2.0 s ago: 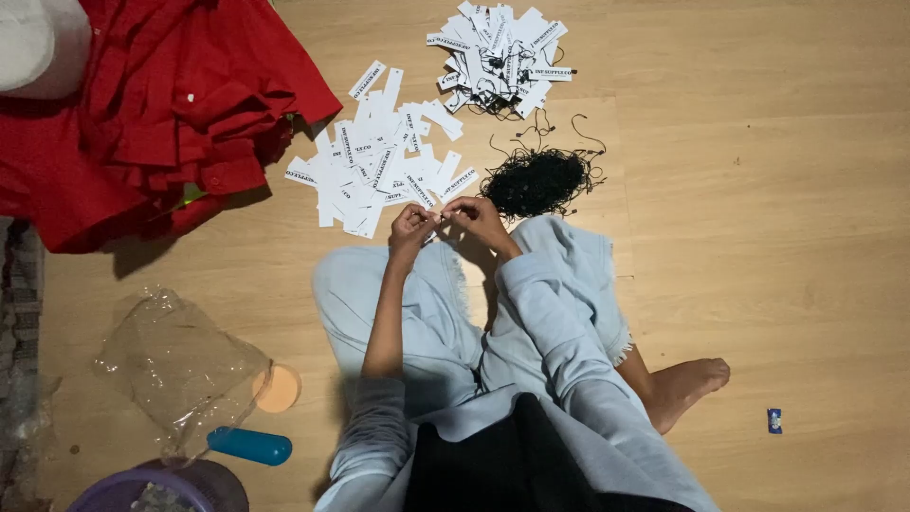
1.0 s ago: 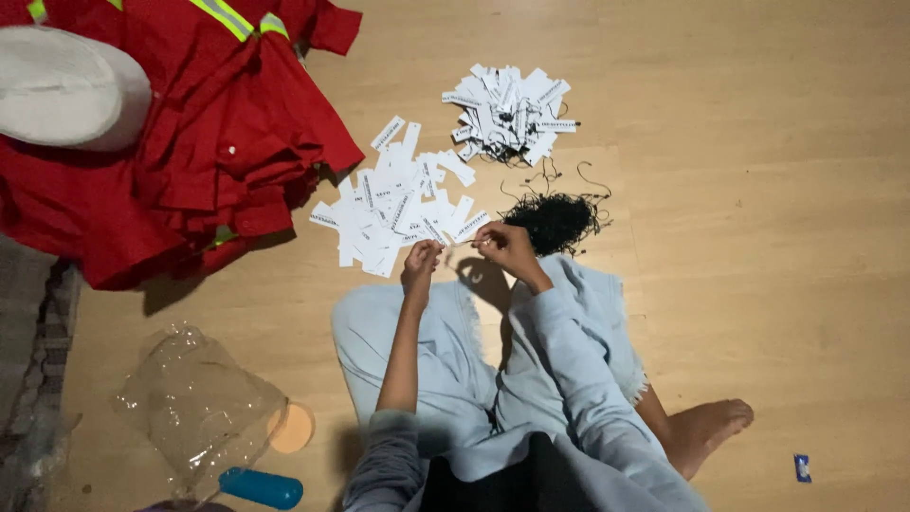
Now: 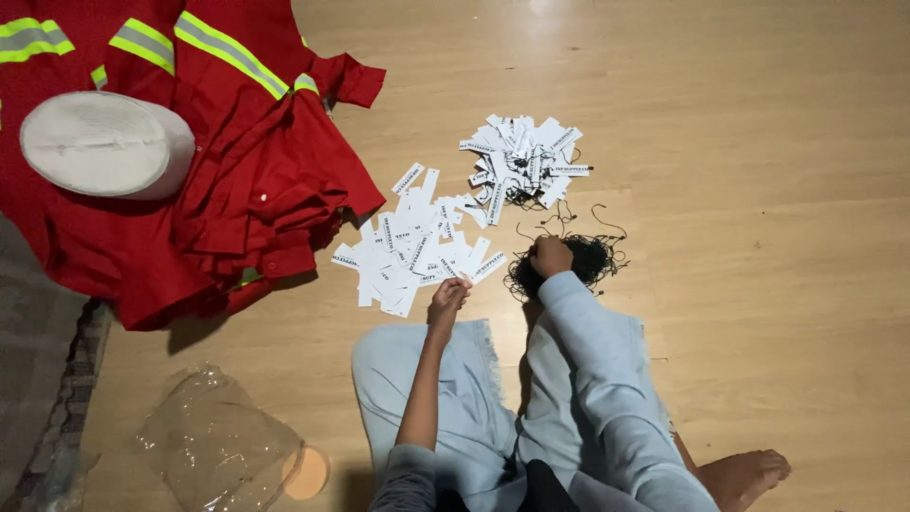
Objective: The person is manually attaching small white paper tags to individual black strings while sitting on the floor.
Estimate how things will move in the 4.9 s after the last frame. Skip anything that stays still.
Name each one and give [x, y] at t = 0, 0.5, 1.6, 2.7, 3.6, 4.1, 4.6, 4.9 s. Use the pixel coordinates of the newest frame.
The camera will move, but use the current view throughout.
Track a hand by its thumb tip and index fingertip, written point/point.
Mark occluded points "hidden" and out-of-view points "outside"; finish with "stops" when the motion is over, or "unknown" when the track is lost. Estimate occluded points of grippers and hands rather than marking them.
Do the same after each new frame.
black string: hidden hidden [537, 241] [459, 287] [461, 305] [465, 289] [466, 293] [458, 297]
left hand: [467, 285]/[465, 284] [456, 292]/[452, 278] [451, 298]/[431, 281] [463, 288]/[464, 293] [463, 293]/[464, 294] [467, 293]/[466, 292] [466, 293]/[467, 291] [460, 291]/[462, 290]
right hand: [532, 255]/[533, 251] [537, 244]/[538, 241] [535, 242]/[542, 237] [461, 306]/[453, 272] unknown

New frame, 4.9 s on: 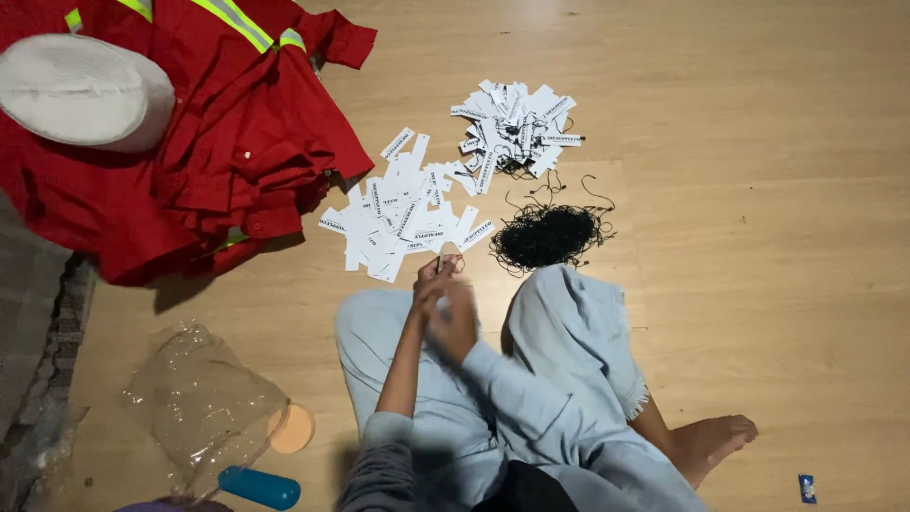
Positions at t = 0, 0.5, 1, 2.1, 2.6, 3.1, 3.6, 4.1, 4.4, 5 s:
white paper tag: [438, 265] [456, 277] [443, 267] [457, 266] [439, 262] [422, 264] [444, 266] [459, 269] stops
black string: [454, 265] [470, 258] [475, 248] [465, 258] [461, 250] [459, 242] [467, 256] stops
left hand: [456, 258]/[457, 258] [469, 266]/[468, 265] [449, 251]/[459, 251] [458, 253]/[464, 251] [442, 251]/[443, 250] [412, 250]/[412, 250] [437, 251]/[434, 253] [460, 258]/[457, 251] stops
right hand: [422, 307]/[429, 294] [485, 239]/[476, 238] [497, 236]/[488, 229] [470, 259]/[468, 255] [478, 252]/[477, 248] [499, 236]/[505, 229] [485, 242]/[486, 233] [473, 250]/[475, 244] [468, 254]/[474, 246] [467, 255]/[470, 249]

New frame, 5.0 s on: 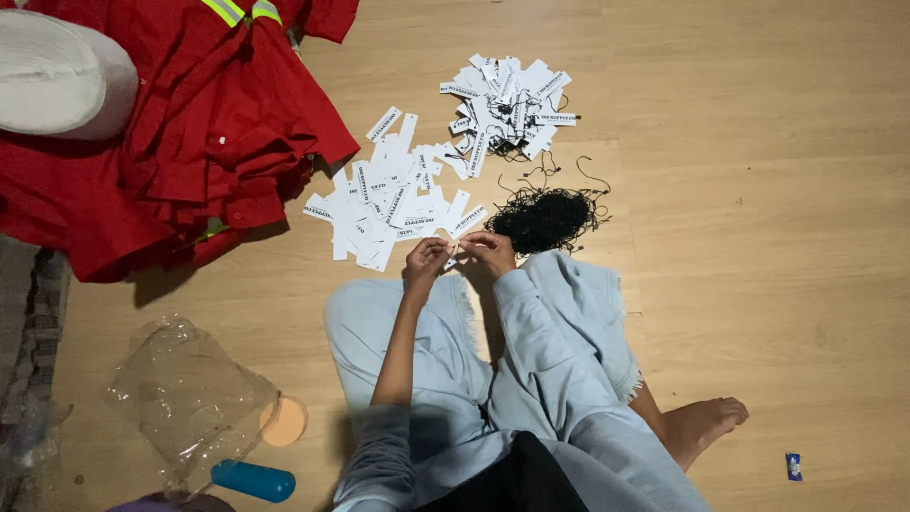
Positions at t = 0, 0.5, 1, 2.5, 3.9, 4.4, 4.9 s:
left hand: [453, 249]/[446, 244] [452, 249]/[444, 241] [452, 250]/[444, 242] [449, 247]/[441, 240] [557, 353]/[556, 356] [565, 387]/[564, 385] [569, 384]/[566, 383]
right hand: [459, 243]/[462, 237] [459, 242]/[461, 236] [458, 244]/[460, 237] [460, 247]/[457, 237] [501, 165]/[502, 160] [498, 179]/[490, 159] [511, 179]/[508, 157]

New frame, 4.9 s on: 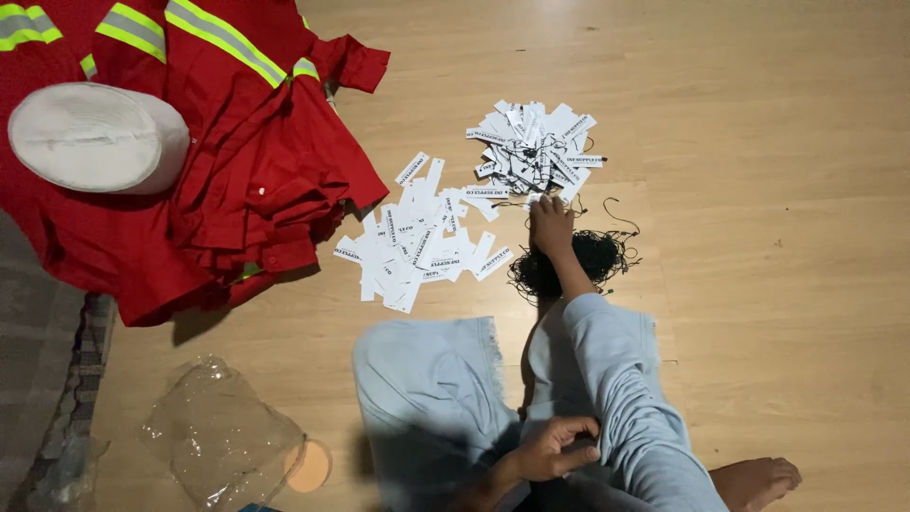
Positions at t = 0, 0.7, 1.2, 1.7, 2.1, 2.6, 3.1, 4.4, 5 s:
black string: hidden hidden hidden hidden hidden hidden [573, 256] [475, 295] [488, 280]
left hand: [599, 449]/[595, 446] [582, 442]/[592, 431] [596, 457]/[607, 458] [576, 347]/[568, 342] [598, 443]/[597, 448] [605, 499]/[598, 493] [458, 305]/[462, 292] [477, 298]/[474, 288] [464, 293]/[466, 292]
right hand: [534, 223]/[531, 201] [512, 228]/[506, 195] [545, 218]/[547, 196] [530, 229]/[533, 228] [577, 230]/[572, 228] [574, 242]/[576, 249] [569, 262]/[574, 256] [479, 303]/[475, 299] [507, 272]/[508, 268]

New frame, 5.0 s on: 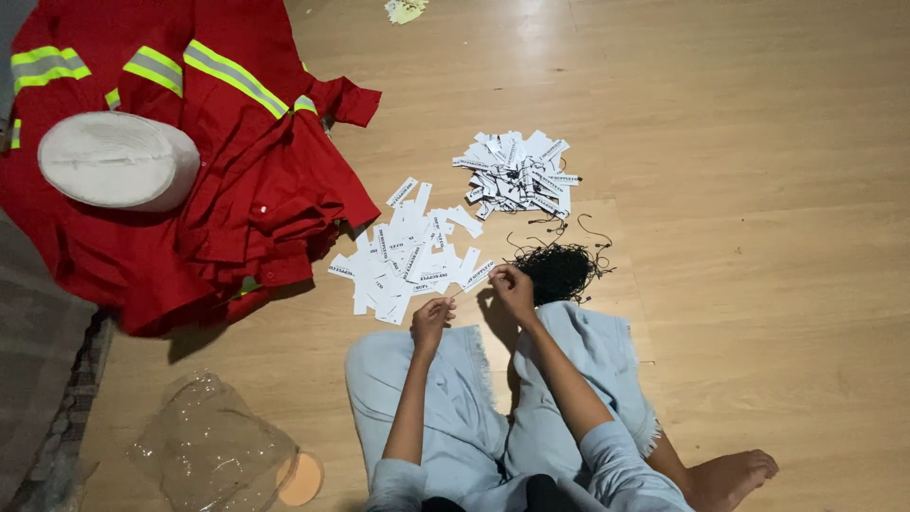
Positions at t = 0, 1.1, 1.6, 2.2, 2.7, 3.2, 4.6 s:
white paper tag: hidden hidden hidden [391, 269] [379, 285] [455, 317] [465, 324]
black string: [472, 286] [455, 304] [471, 306] [475, 306] [472, 311] [466, 295] [463, 301]
left hand: [450, 299]/[452, 299] [456, 307]/[451, 298] [402, 271]/[390, 257] [392, 276]/[390, 276] [382, 277]/[380, 275] [455, 295]/[453, 293] [462, 300]/[459, 301]
right hand: [489, 277]/[490, 273] [455, 302]/[450, 299] [472, 302]/[465, 303] [475, 313]/[471, 309] [474, 313]/[470, 312] [471, 296]/[463, 291] [468, 298]/[468, 296]

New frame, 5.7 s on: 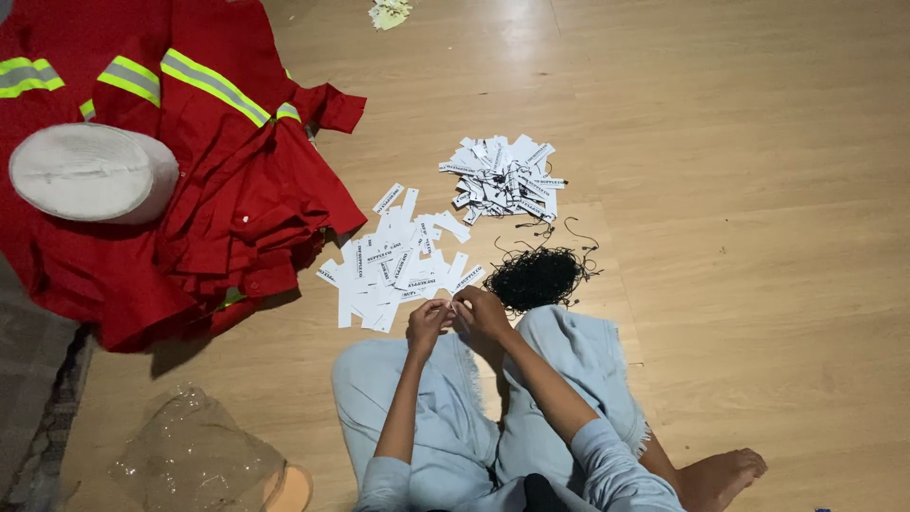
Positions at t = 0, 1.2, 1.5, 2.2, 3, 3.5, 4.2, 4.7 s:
white paper tag: [451, 313] [422, 302] [428, 301] [446, 303] [456, 312] stops
left hand: [450, 305]/[449, 303] [412, 295]/[410, 296] [420, 293]/[413, 296] [430, 294]/[431, 292] [449, 301]/[434, 300] stops
right hand: [455, 304]/[454, 302] [476, 278]/[478, 274] [472, 286]/[466, 275] [466, 284]/[467, 281] [459, 298]/[456, 295] stops

